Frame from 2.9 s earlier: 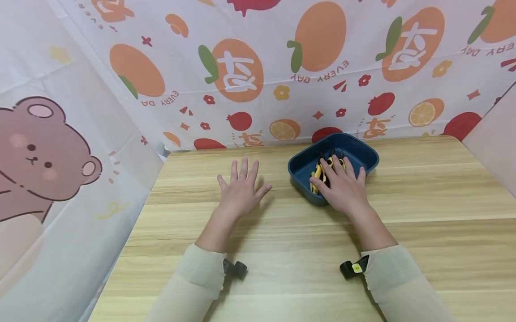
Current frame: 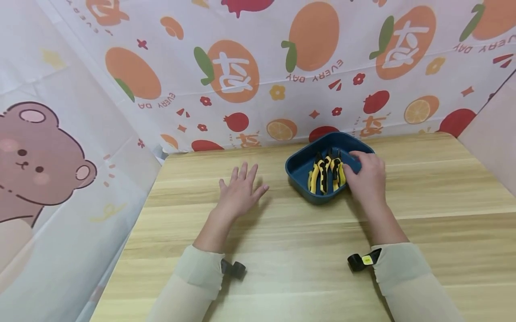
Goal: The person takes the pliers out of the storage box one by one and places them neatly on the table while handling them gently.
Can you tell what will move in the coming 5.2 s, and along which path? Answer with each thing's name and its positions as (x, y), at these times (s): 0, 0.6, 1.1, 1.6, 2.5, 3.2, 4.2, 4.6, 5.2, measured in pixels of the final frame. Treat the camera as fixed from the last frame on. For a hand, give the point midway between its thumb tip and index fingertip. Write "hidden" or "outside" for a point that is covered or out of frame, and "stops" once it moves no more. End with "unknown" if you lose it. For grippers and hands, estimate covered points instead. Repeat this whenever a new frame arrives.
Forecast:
dark blue storage box: (330, 167) (329, 167) (317, 175) (288, 193) (257, 200) (247, 196) stops
left hand: (249, 175) (247, 178) (241, 175) (241, 178) (215, 181) (205, 198) stops
right hand: (334, 158) (341, 167) (328, 173) (300, 184) (263, 214) (254, 214) (229, 199) stops

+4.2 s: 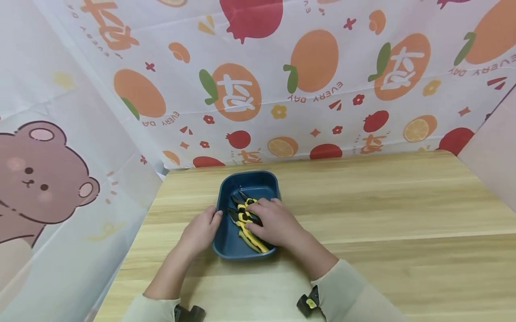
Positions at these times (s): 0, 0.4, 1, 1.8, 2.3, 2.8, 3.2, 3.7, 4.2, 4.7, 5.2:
right hand: (231, 218) (231, 221) (232, 221) (227, 240) (227, 239) (227, 234) (229, 237) (229, 237) (224, 229) stops

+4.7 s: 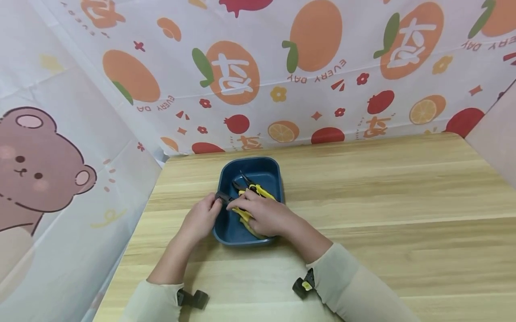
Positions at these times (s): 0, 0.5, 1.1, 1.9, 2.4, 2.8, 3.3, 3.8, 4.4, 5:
yellow and black combination pliers: (242, 210) (241, 209) (247, 191) (263, 183) (274, 176) (284, 175) (295, 178) (303, 186) (307, 192) (308, 196)
right hand: (224, 215) (222, 212) (225, 187) (241, 170) (251, 166) (262, 165) (272, 167) (284, 176) (288, 185) (291, 188)

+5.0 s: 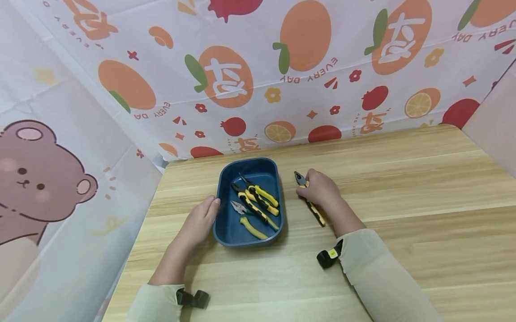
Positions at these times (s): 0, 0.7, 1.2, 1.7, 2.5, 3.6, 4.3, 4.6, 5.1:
right hand: (290, 187) (285, 182) (284, 183) (284, 182) (284, 181) (284, 181) (284, 181) (284, 180) (275, 173)

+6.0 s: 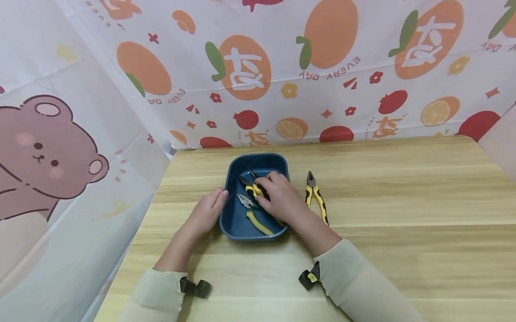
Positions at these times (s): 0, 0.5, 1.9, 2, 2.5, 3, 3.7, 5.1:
right hand: (241, 189) (249, 184) (239, 190) (238, 190) (239, 186) (240, 182) (239, 174) (246, 174)

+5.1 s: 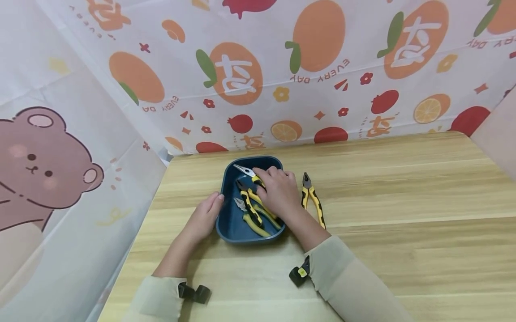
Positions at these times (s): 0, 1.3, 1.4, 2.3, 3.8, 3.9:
yellow and black needle-nose pliers: (259, 181) (293, 180) (298, 180) (329, 193) stops
right hand: (241, 178) (273, 177) (277, 178) (309, 191) stops

